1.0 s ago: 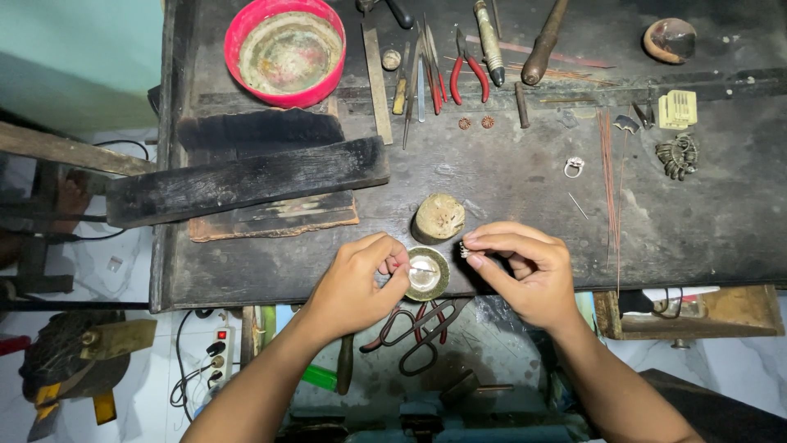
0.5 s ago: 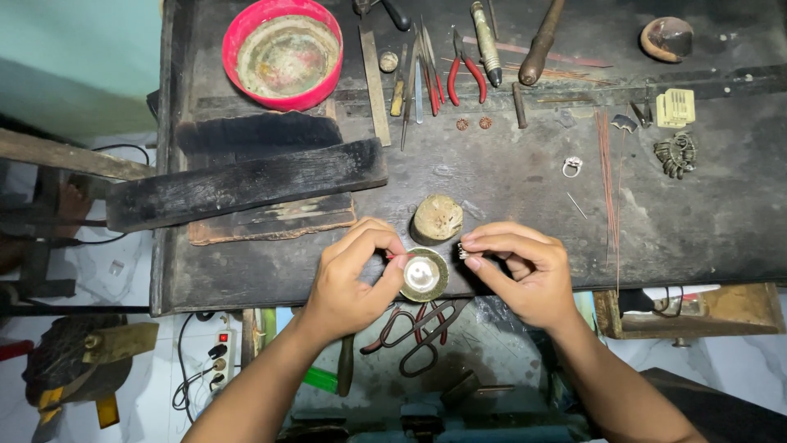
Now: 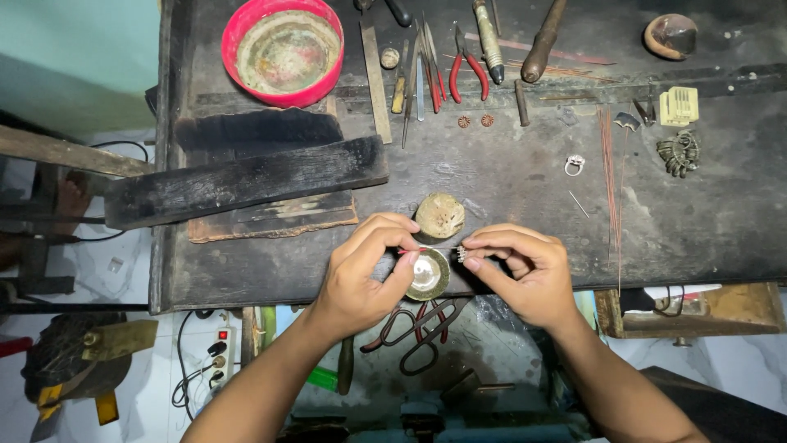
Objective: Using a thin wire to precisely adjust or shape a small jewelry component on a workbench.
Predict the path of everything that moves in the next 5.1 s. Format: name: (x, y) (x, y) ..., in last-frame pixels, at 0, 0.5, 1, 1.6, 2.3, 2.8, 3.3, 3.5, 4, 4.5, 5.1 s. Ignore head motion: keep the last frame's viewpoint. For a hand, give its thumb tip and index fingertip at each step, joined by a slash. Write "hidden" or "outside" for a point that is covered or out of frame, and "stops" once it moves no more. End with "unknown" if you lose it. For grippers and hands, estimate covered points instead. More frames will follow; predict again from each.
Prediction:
thin red-handled wire: (421, 251) (421, 251) (421, 251) (420, 251) (425, 258) (425, 258) (402, 260) (403, 260) (407, 264) stops
left hand: (413, 248)/(413, 248) (416, 249)/(416, 250) (416, 250)/(416, 250) (413, 249)/(413, 249) (416, 257)/(414, 257) (416, 255)/(415, 257) (401, 260)/(399, 259) (400, 259)/(398, 257) (404, 262)/(400, 262) stops

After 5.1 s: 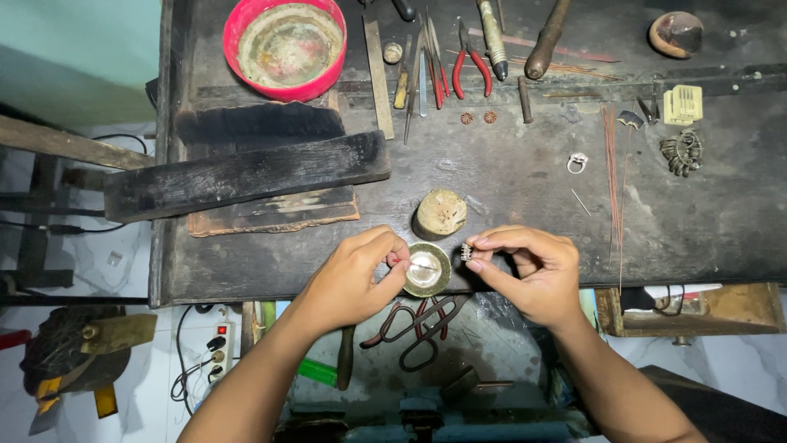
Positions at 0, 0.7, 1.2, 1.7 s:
thin red-handled wire: (411, 263) (424, 253) (423, 254) (403, 250)
left hand: (407, 262)/(400, 265) (412, 253)/(412, 253) (412, 253)/(412, 253) (399, 250)/(399, 252)

